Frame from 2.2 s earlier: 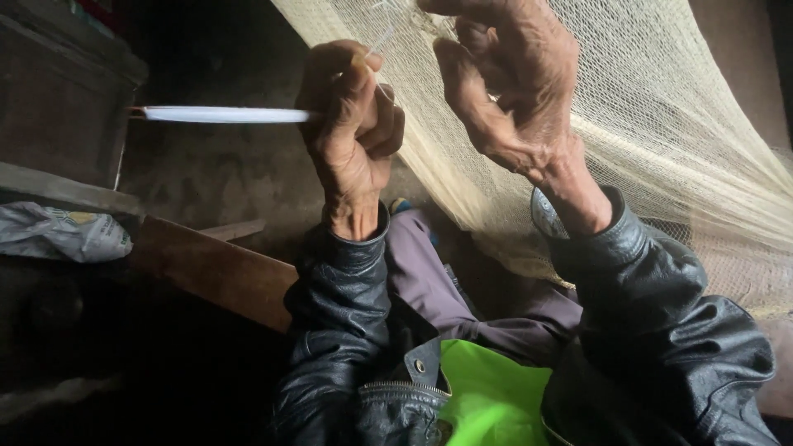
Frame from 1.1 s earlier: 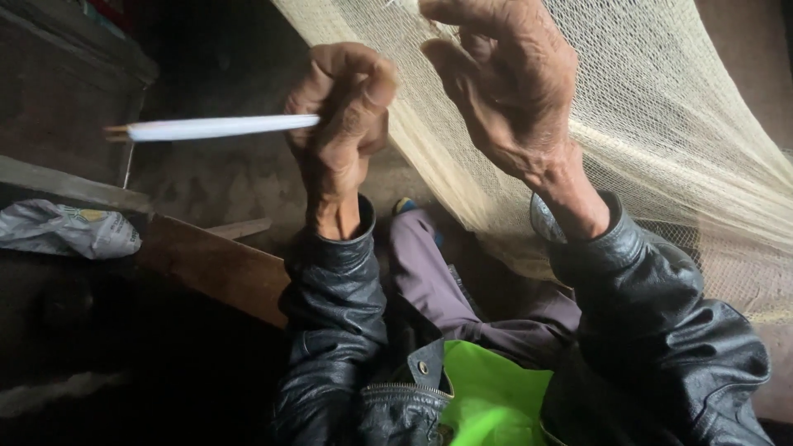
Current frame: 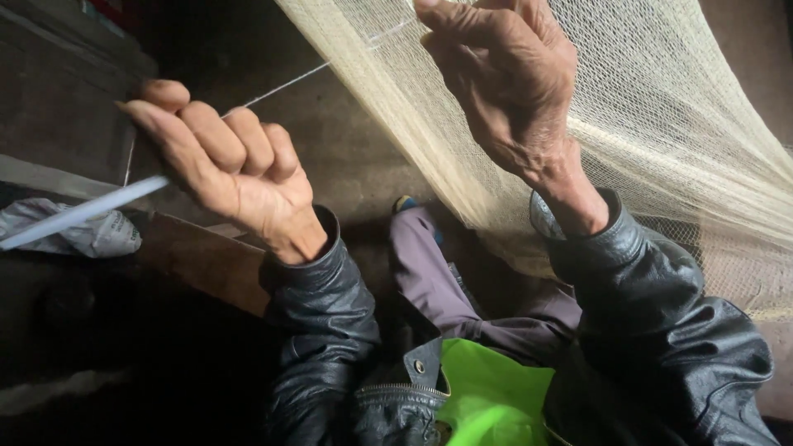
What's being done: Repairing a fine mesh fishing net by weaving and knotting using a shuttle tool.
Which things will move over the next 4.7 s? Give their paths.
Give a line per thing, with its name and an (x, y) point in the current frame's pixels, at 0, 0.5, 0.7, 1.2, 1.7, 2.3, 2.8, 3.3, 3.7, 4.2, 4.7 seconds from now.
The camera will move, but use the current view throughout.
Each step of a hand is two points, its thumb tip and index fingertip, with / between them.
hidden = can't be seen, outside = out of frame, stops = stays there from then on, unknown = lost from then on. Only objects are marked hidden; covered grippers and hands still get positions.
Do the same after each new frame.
netting shuttle wound with white thread: (87, 211) (197, 156) (234, 114) (230, 160) (246, 145) (253, 137) (252, 124) (221, 130) (204, 123) (201, 148) (187, 142)
left hand: (154, 125)/(188, 94) (344, 105)/(360, 81) (371, 76)/(387, 62) (363, 65)/(363, 64) (385, 61)/(382, 57) (374, 72)/(387, 53) (401, 65)/(396, 60) (367, 62)/(368, 55) (359, 52)/(363, 48) (354, 64)/(356, 71) (345, 61)/(342, 65)
right hand: (423, 34)/(433, 24) (427, 35)/(431, 17) (426, 39)/(432, 15) (424, 40)/(434, 18) (423, 34)/(429, 16) (417, 37)/(427, 21) (417, 46)/(427, 28) (422, 35)/(428, 22) (420, 36)/(450, 31) (409, 15)/(397, 5) (404, 29)/(410, 21)

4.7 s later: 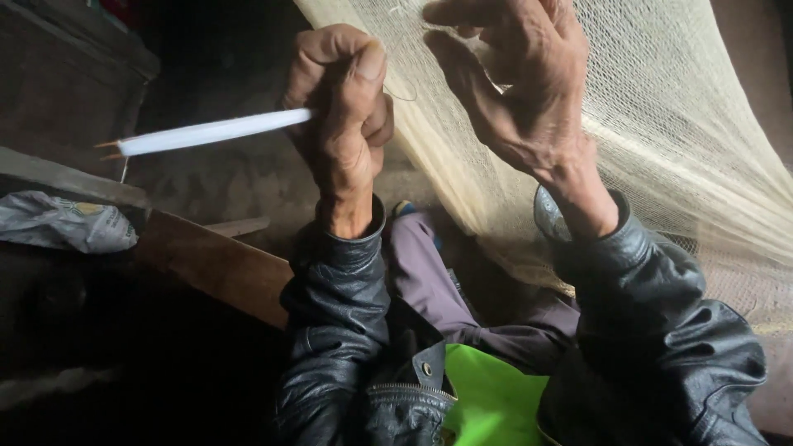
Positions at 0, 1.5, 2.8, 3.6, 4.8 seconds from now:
netting shuttle wound with white thread: (213, 131) (213, 132) (242, 171) (247, 150) (213, 150)
left hand: (371, 59)/(367, 63) (364, 45)/(369, 64) (373, 62)/(369, 43) (378, 50)/(381, 71) (338, 63)/(346, 43)
right hand: (428, 32)/(435, 24) (434, 42)/(444, 29) (453, 17)/(464, 19) (425, 25)/(442, 19) (423, 23)/(428, 29)

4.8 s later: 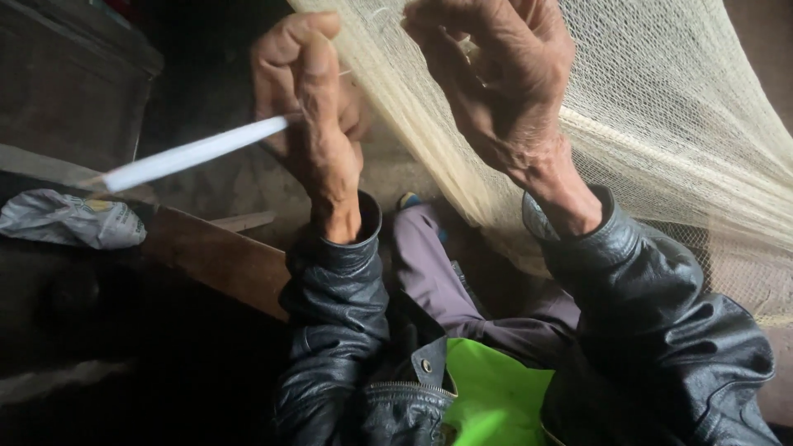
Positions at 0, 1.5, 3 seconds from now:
netting shuttle wound with white thread: (196, 152) (162, 120) (137, 99)
left hand: (322, 58)/(333, 36) (312, 44)/(330, 49) (285, 24)/(307, 28)
right hand: (413, 13)/(416, 19) (415, 14)/(418, 25) (400, 32)/(422, 21)

